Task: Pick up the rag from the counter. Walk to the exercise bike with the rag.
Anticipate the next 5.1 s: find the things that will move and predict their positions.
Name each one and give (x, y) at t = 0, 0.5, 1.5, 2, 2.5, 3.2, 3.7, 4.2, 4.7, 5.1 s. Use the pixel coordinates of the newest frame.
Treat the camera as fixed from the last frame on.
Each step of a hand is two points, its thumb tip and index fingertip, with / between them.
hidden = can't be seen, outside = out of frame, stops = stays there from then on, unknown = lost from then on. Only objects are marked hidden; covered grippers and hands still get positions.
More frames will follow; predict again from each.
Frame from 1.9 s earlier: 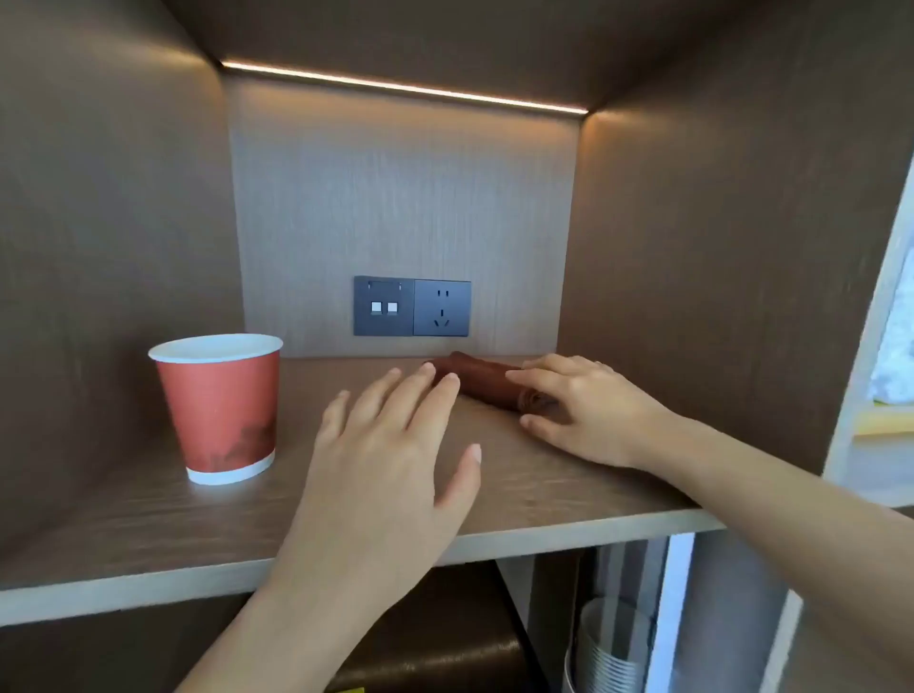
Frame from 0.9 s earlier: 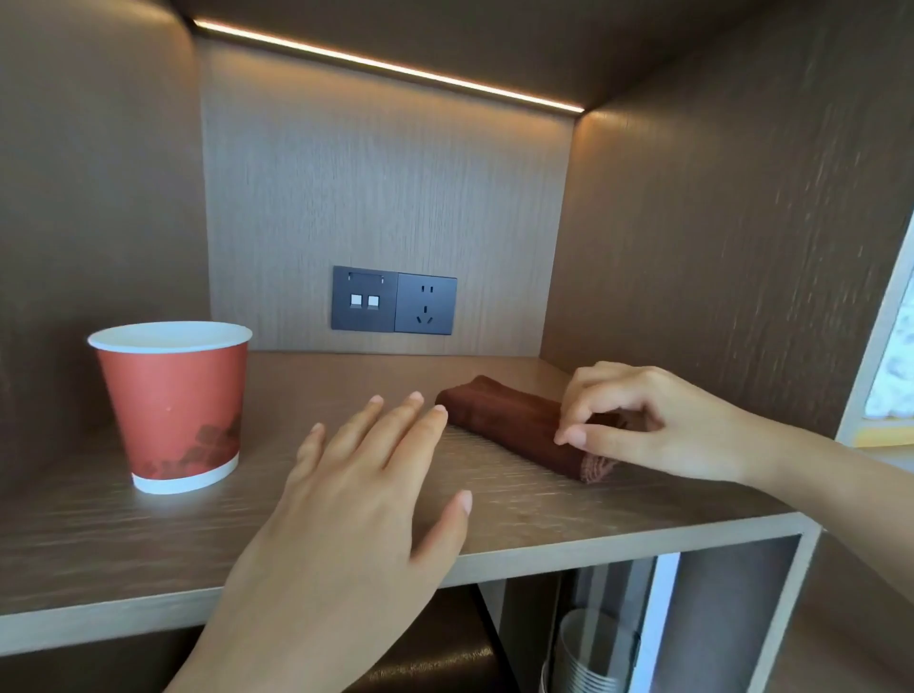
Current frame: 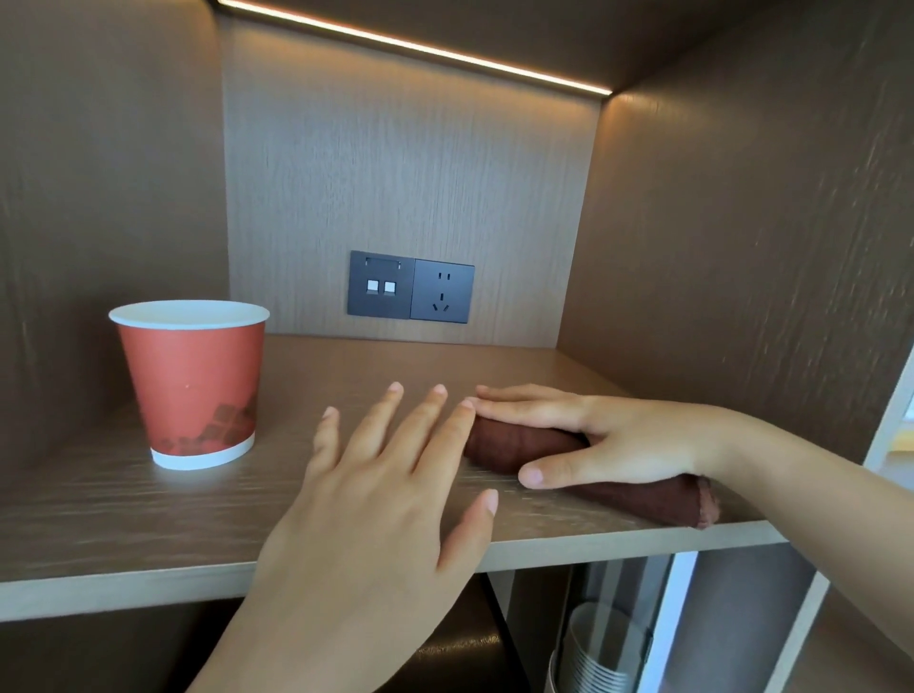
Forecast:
right hand: (518, 477)/(466, 409) (524, 489)/(464, 445) unknown

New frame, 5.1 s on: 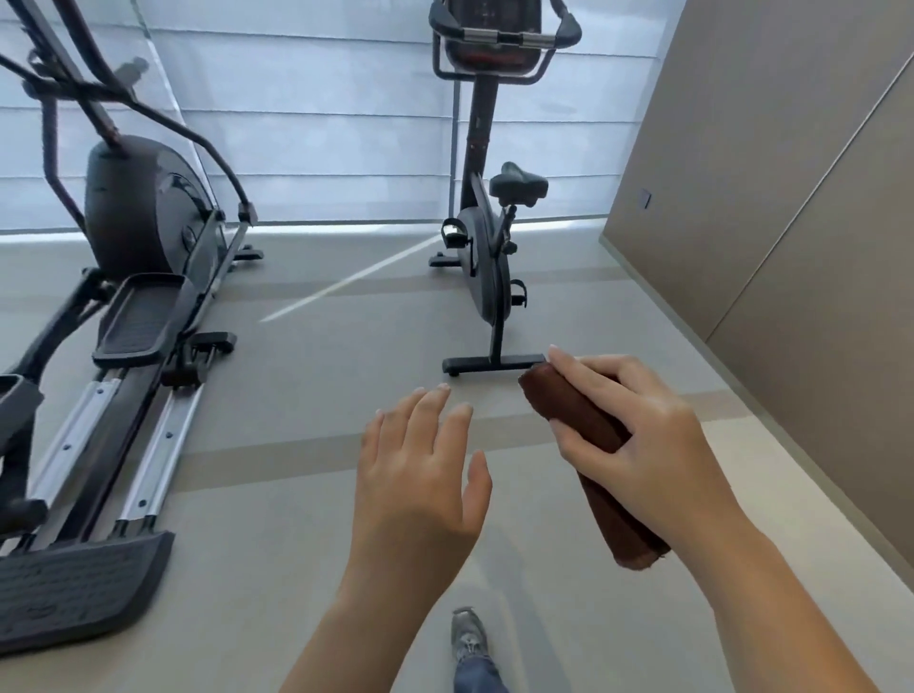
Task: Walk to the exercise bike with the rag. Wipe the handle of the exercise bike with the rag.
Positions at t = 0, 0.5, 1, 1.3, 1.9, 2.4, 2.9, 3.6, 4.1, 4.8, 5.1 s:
brown rolled rag: (603, 437) (482, 193) (399, 137) (366, 95) (390, 63) (403, 41) outside outside outside outside outside
left hand: (471, 455)/(459, 419) (418, 198)/(412, 188) (358, 151)/(354, 135) (339, 95)/(339, 93) (369, 70)/(368, 58) (388, 57)/(387, 44) (397, 24)/(398, 15) outside outside stops
right hand: (553, 427)/(546, 351) (459, 193)/(459, 151) (384, 137)/(384, 109) (354, 95)/(355, 70) (380, 61)/(384, 42) (395, 38)/(400, 24) outside outside outside outside outside

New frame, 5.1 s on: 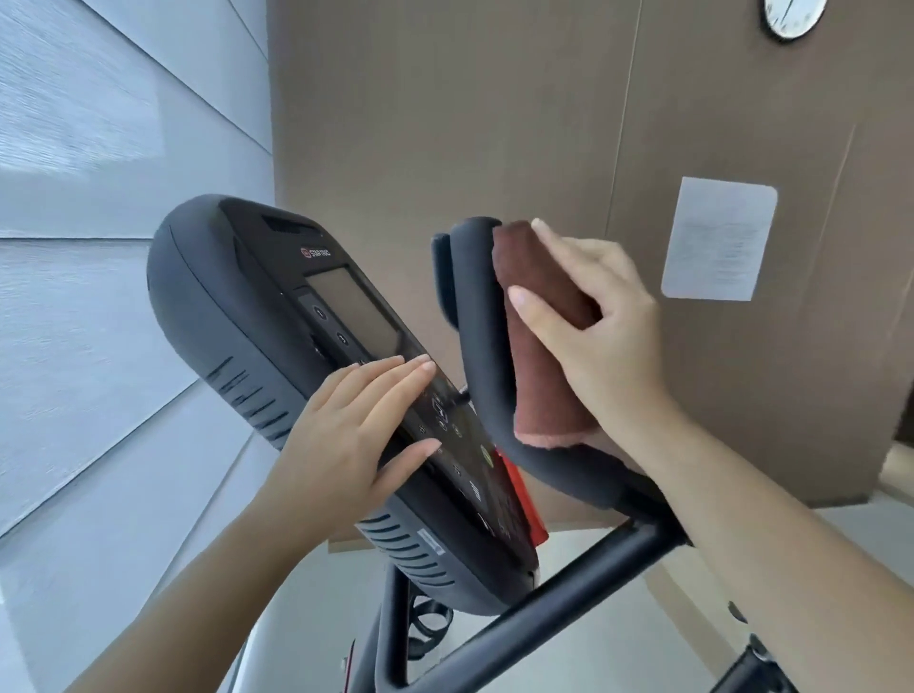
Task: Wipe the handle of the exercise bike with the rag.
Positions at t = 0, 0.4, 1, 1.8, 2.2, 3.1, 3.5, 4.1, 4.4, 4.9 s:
brown rolled rag: (540, 350) (568, 439) (525, 460) (516, 301) (578, 402) (597, 409) (559, 348) (569, 359) (603, 411) (671, 480)
left hand: (438, 431)/(427, 363) (415, 426)/(417, 381) (384, 411)/(375, 400) (376, 420)/(378, 399) (416, 437)/(400, 396) (534, 441)/(464, 320) (541, 447)/(463, 337) (531, 446)/(461, 333) (536, 446)/(474, 333) (550, 461)/(483, 361)
right hand: (512, 292)/(531, 218) (527, 427)/(514, 348) (505, 453)/(479, 381) (486, 287)/(493, 218) (532, 400)/(517, 326) (543, 378)/(530, 312) (532, 308)/(535, 240) (533, 324)/(533, 261) (550, 391)/(535, 323) (600, 467)/(561, 414)

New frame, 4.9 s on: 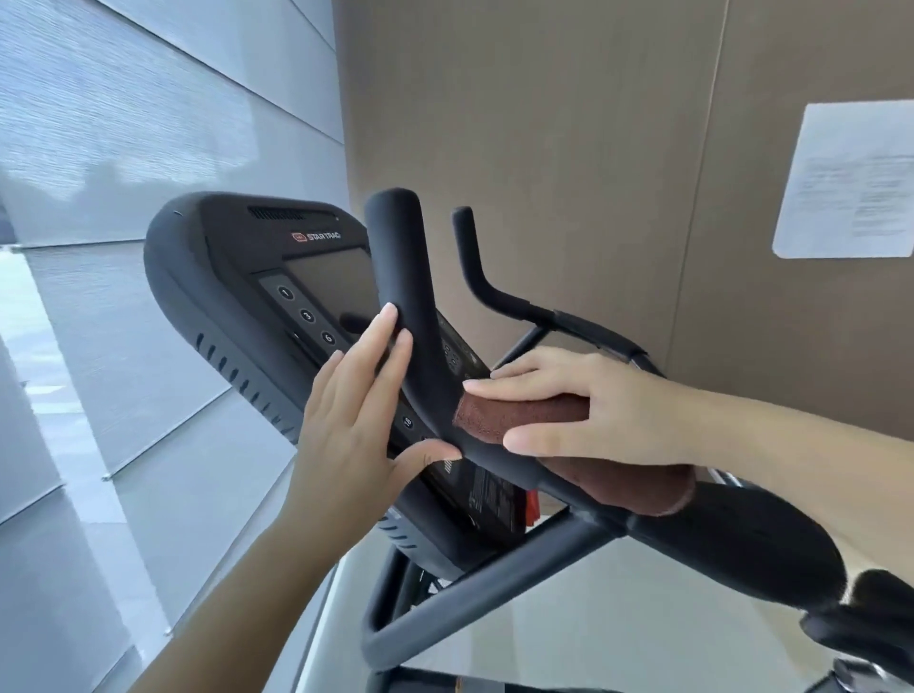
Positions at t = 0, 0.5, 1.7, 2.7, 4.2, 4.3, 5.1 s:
brown rolled rag: (571, 460) (568, 465) (737, 498) (817, 517) (720, 536) (758, 554) (802, 568)
left hand: (463, 433)/(403, 332) (481, 466)/(428, 361) (572, 505)/(519, 426) (598, 498)/(512, 425) (578, 486)/(517, 424) (574, 487)/(517, 425) (623, 534)/(553, 435)
right hand: (497, 442)/(454, 385) (516, 477)/(456, 400) (650, 506)/(609, 452) (740, 533)/(723, 485) (683, 505)/(703, 453) (710, 515)/(728, 464) (716, 505)/(694, 464)

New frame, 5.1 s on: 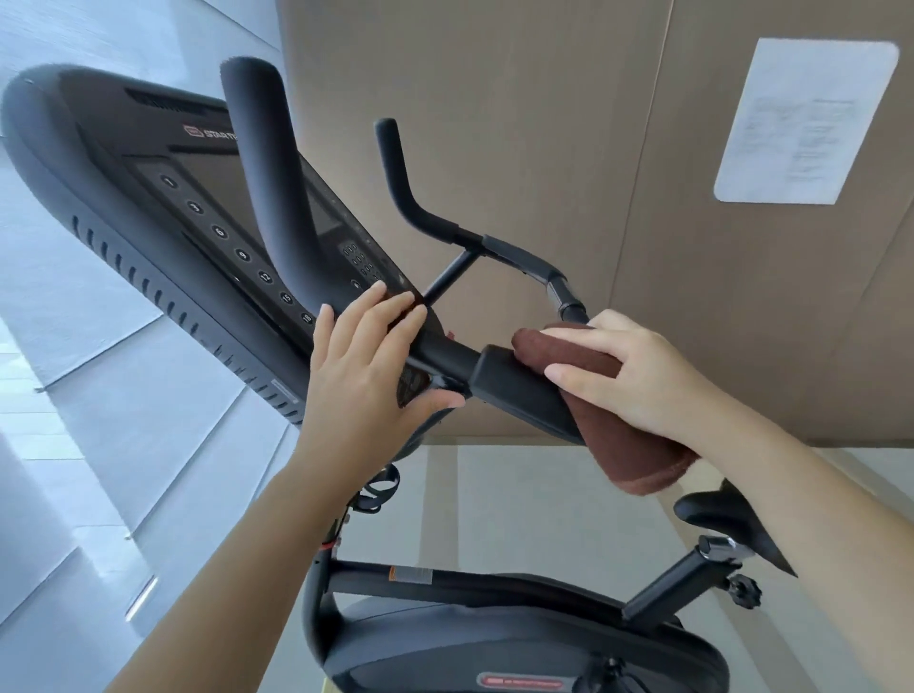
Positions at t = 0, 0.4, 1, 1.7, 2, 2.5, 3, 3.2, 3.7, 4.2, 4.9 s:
brown rolled rag: (597, 412) (613, 378) (668, 373) (619, 404) (662, 399) (641, 351) (611, 360) (637, 361) (620, 349) (614, 347) (626, 362)
left hand: (466, 394)/(421, 318) (537, 403)/(482, 350) (551, 400)/(483, 347) (549, 396)/(473, 350) (605, 412)/(503, 347) (644, 413)/(589, 397) (636, 406)/(580, 397) (630, 406)/(577, 397) (643, 399)/(601, 393) (630, 384)/(606, 389) (634, 397)/(606, 392)
right hand: (542, 368)/(527, 335) (550, 347)/(537, 308) (618, 383)/(610, 348) (565, 372)/(526, 327) (609, 375)/(585, 330) (611, 328)/(591, 308) (591, 350)/(563, 322) (618, 357)/(586, 344) (609, 336)/(578, 331) (608, 332)/(585, 321) (626, 360)/(616, 339)

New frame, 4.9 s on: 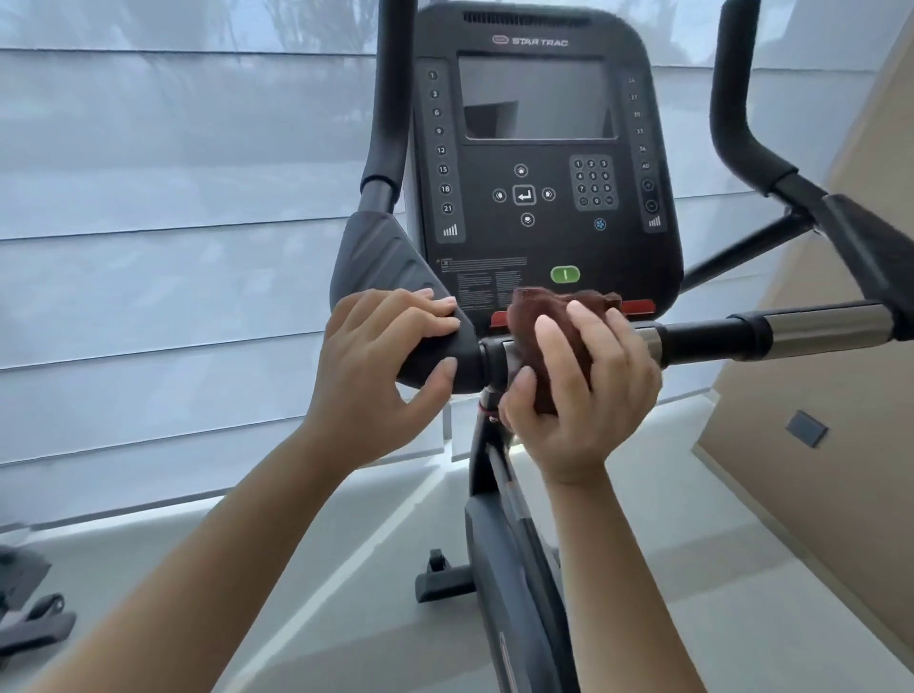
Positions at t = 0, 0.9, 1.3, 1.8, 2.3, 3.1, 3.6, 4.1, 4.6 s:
brown rolled rag: (543, 350) (522, 358) (600, 349) (584, 368) (665, 363) (723, 341) (794, 329) (800, 323) (818, 338)
left hand: (449, 352)/(447, 331) (443, 332)/(443, 327) (441, 329)/(445, 327) (444, 327)/(446, 327) (444, 326)/(449, 328) (537, 337)/(539, 331) (725, 336)/(697, 303) (724, 326)/(688, 323) (724, 328)/(685, 317)
right hand: (542, 346)/(549, 310) (478, 363)/(483, 327) (584, 315)/(583, 284) (533, 322)/(501, 304) (643, 307)/(610, 300) (714, 316)/(703, 287) (795, 305)/(774, 275) (783, 299)/(755, 277) (759, 300)/(709, 293)

